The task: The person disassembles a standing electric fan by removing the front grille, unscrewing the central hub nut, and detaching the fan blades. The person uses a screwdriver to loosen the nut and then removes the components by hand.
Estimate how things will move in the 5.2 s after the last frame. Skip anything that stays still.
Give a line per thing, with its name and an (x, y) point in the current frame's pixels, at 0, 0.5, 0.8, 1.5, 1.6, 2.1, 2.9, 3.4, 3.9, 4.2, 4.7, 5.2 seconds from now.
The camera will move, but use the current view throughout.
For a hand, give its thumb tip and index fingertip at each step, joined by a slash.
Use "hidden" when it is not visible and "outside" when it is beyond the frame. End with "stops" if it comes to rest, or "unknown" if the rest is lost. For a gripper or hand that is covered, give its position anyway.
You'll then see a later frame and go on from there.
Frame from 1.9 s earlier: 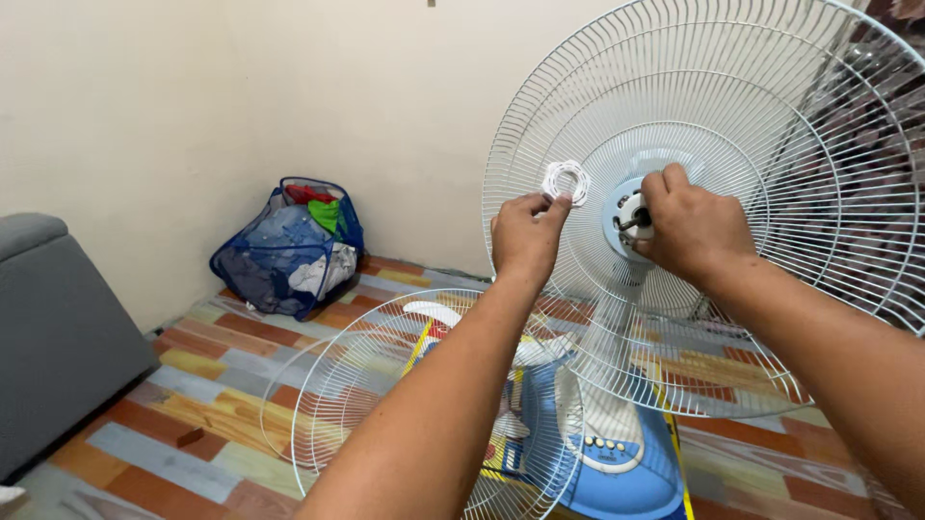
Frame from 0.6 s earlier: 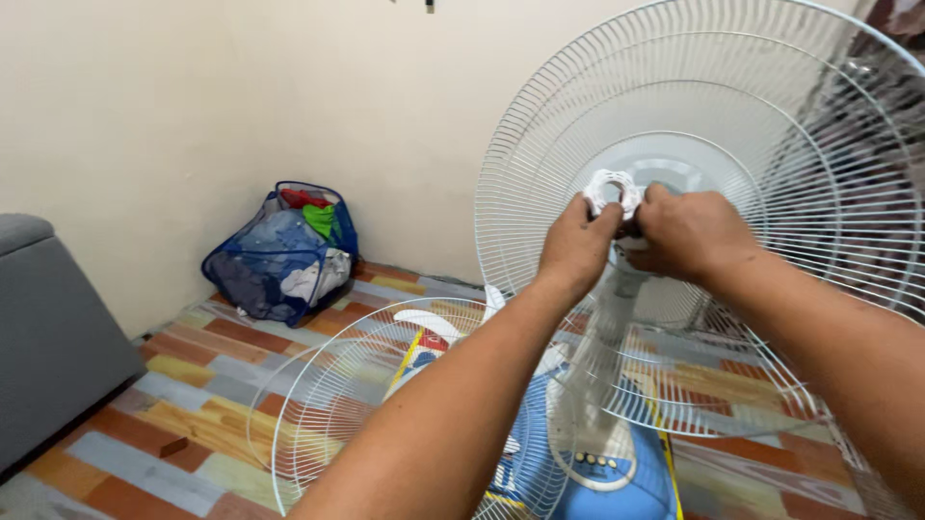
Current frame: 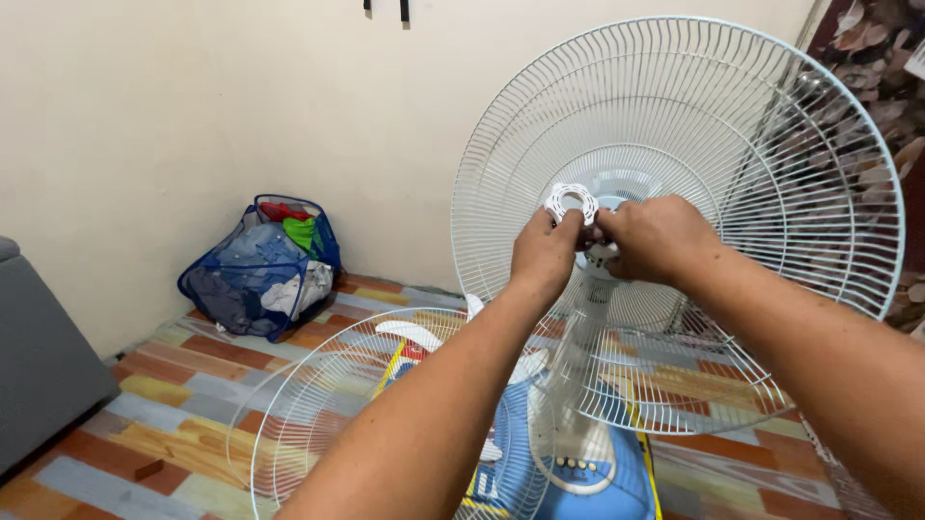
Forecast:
white scalloped plastic ring nut: (571, 204) (563, 208) (569, 205) (576, 195) (580, 182) (557, 152) (507, 121) (508, 105) (507, 106) (508, 109) (508, 106) (506, 99)
rear wire fan grille with blue center: (658, 224) (658, 224) (658, 224) (658, 224) (658, 224) (658, 224) (676, 214) (692, 200) (688, 207) (680, 208) (672, 207) (670, 187)
white ribbed hub nut: (603, 248) (599, 246) (603, 239) (640, 213) (640, 213) (640, 213) (640, 213) (640, 213) (655, 214) (644, 220) (651, 215) (638, 202)
left hand: (574, 212)/(577, 221) (573, 215)/(577, 222) (576, 217)/(581, 222) (582, 204)/(578, 205) (589, 194)/(570, 188) (564, 164)/(544, 155) (514, 133)/(493, 133) (516, 118)/(492, 139) (515, 123)/(497, 139) (519, 123)/(500, 139) (521, 121)/(501, 144) (518, 111)/(497, 134)
right hand: (613, 265)/(615, 231) (619, 262)/(609, 221) (609, 262)/(613, 221) (676, 205)/(698, 142) (704, 184)/(738, 118) (717, 209)/(736, 138) (827, 114)/(872, 97) (893, 66)/(873, 70) (642, 275)/(628, 203) (646, 274)/(617, 218) (608, 249)/(662, 222) (605, 245)/(649, 214)

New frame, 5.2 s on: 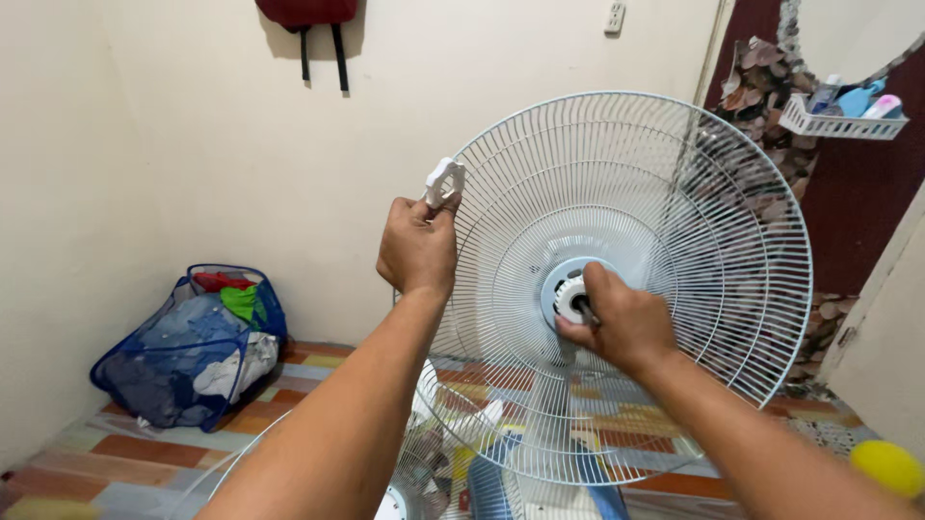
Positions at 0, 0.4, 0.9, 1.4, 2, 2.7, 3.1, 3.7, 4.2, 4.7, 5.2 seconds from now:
white scalloped plastic ring nut: (445, 183) (448, 177) (448, 181) (451, 184) (449, 186) (455, 184) (452, 181) (448, 186) (456, 191) (475, 187) (469, 194)
rear wire fan grille with blue center: (601, 287) (616, 295) (596, 301) (617, 299) (605, 297) (606, 295) (616, 285) (615, 296) (628, 298) (622, 304) (631, 302)
white ribbed hub nut: (574, 299) (588, 303) (572, 309) (584, 313) (571, 309) (577, 305) (589, 295) (592, 301) (600, 308) (594, 307) (596, 317)
left hand: (457, 195)/(439, 216) (458, 191)/(439, 212) (454, 200)/(441, 215) (463, 196)/(445, 216) (462, 200)/(446, 215) (469, 195)/(446, 218) (466, 193)/(448, 212) (461, 197)/(445, 212) (466, 206)/(452, 221) (484, 200)/(461, 213) (477, 207)/(455, 219)
right hand: (554, 318)/(591, 285) (563, 332)/(608, 289) (546, 320)/(595, 305) (558, 328)/(584, 287) (555, 328)/(572, 287) (558, 327)/(586, 291) (573, 330)/(610, 283) (555, 307)/(602, 291) (575, 334)/(598, 286) (571, 333)/(592, 283) (579, 337)/(577, 294)

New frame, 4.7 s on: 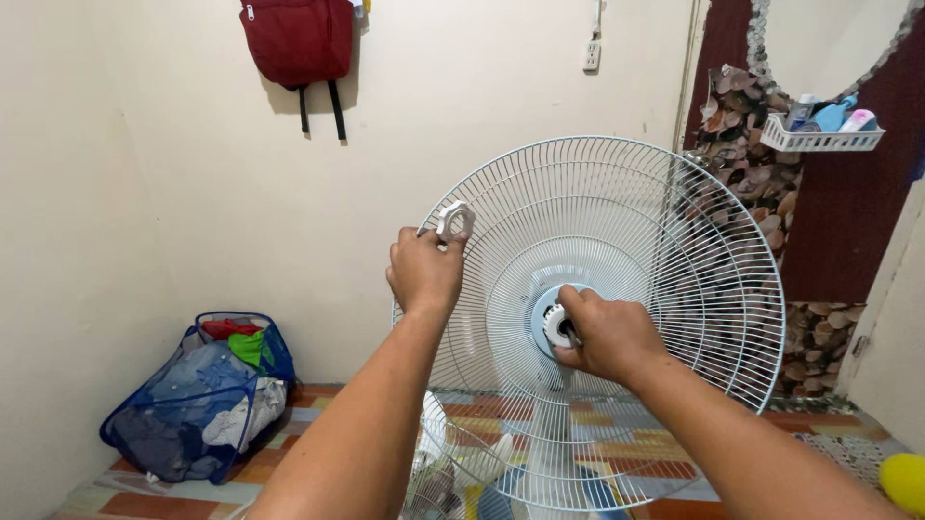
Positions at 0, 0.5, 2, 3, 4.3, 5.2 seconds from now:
white scalloped plastic ring nut: (455, 221) (451, 227) (471, 196) (472, 182) (478, 202) (480, 200)
left hand: (464, 233)/(445, 246) (459, 239)/(439, 251) (451, 189)/(452, 188) (453, 184)/(451, 180) (455, 195)/(458, 186) (458, 194)/(461, 185)
right hand: (556, 352)/(572, 303) (564, 355)/(558, 314) (558, 348)/(569, 304) (538, 322)/(588, 314) (539, 335)/(561, 297) (539, 334)/(582, 316)

